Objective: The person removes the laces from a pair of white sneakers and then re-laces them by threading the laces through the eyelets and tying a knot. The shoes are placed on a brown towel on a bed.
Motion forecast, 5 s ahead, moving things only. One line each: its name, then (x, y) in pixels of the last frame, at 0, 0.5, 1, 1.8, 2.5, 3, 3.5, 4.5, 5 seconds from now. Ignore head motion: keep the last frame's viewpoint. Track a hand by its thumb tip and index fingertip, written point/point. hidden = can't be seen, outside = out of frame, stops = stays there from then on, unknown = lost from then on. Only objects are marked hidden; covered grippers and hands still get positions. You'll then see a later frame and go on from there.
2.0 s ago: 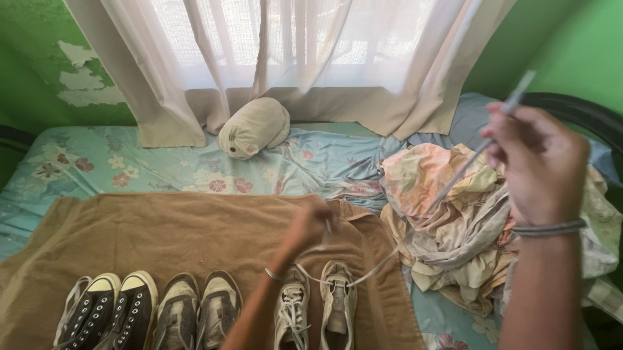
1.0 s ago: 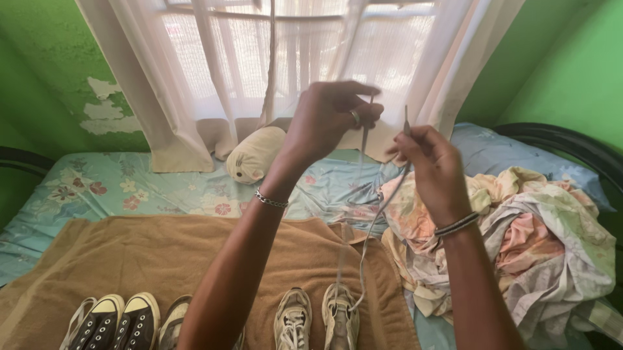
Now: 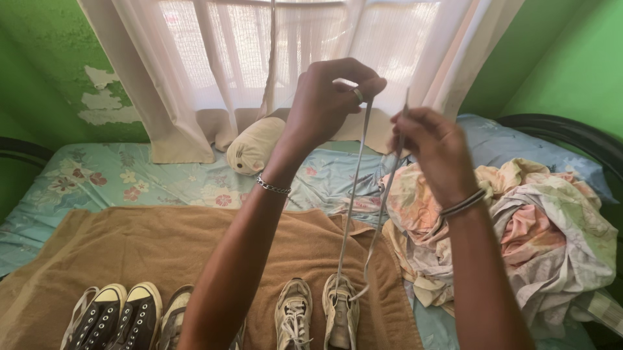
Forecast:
white shoelace: (350, 212) (330, 239) (318, 231) (313, 230) (350, 214) (331, 228) (309, 294) (315, 296) (320, 296)
left hand: (381, 81)/(375, 79) (327, 80)/(329, 79) (279, 69)/(280, 70) (270, 61)/(273, 58) (397, 72)/(390, 68) (364, 64)/(358, 63) (321, 205)/(317, 205) (351, 301)/(330, 314) (349, 305)/(329, 316)
right hand: (400, 127)/(392, 129) (332, 297)/(341, 307) (333, 301)/(339, 314) (338, 292)/(344, 300) (429, 108)/(428, 94) (373, 192)/(369, 190) (345, 285)/(344, 283) (350, 295)/(349, 305) (350, 294)/(350, 305)

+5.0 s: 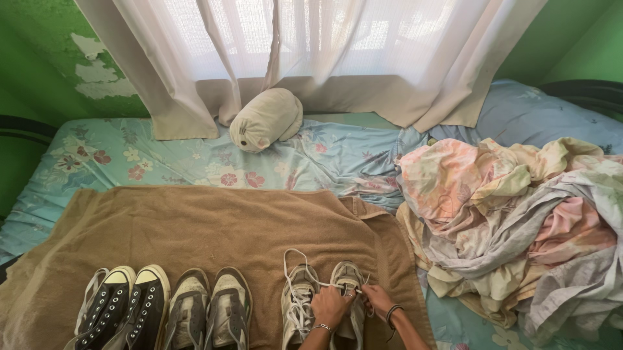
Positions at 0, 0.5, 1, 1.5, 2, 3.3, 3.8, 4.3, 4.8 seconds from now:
white shoelace: (326, 284) (348, 287) (340, 246) (357, 236) (350, 233) (334, 265) stops
left hand: (357, 295)/(335, 304) (327, 262)/(326, 271) (389, 100)/(385, 72) (409, 51)/(407, 16) (391, 65)/(391, 39) (345, 295)/(340, 292) (334, 290)/(335, 289) stops
right hand: (358, 283)/(358, 295) (391, 259)/(395, 235) (447, 133)/(443, 104) (450, 76)/(444, 44) (412, 88)/(397, 85) (356, 286)/(357, 283) (346, 289)/(346, 286) stops

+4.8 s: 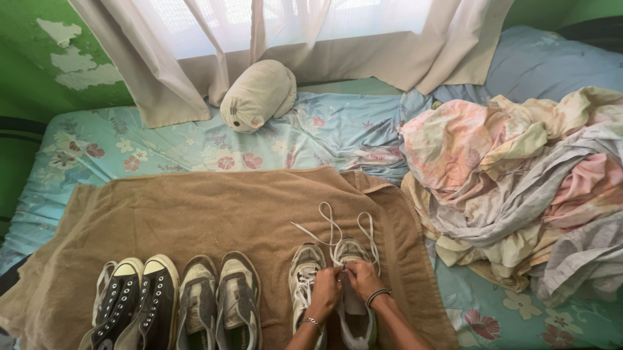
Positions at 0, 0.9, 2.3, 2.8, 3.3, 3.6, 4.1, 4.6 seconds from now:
white shoelace: (337, 255) (334, 262) (320, 273) (328, 272) (329, 268) (331, 268) stops
left hand: (338, 276)/(341, 275) (339, 276)/(340, 275) (67, 266)/(72, 264) (288, 254)/(290, 249) (364, 279)/(366, 272) (361, 277)/(367, 272) (359, 277)/(364, 273) (369, 279)/(366, 273)
right hand: (346, 271)/(345, 269) (345, 273)/(347, 265) (373, 282)/(379, 283) (371, 281)/(374, 282) stops

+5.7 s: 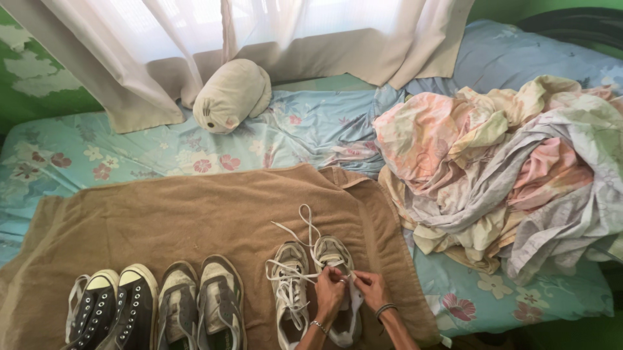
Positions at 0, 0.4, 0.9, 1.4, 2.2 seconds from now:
white shoelace: (315, 266) (317, 264) (318, 264) (318, 262) (340, 275)
left hand: (344, 277)/(339, 274) (345, 273)/(340, 267) (348, 274)/(342, 267) (326, 282)/(333, 264) (313, 291)/(304, 274)
right hand: (355, 277)/(351, 271) (354, 278)/(351, 272) (354, 271)/(351, 269) (355, 266)/(352, 268) (495, 291)/(483, 297)

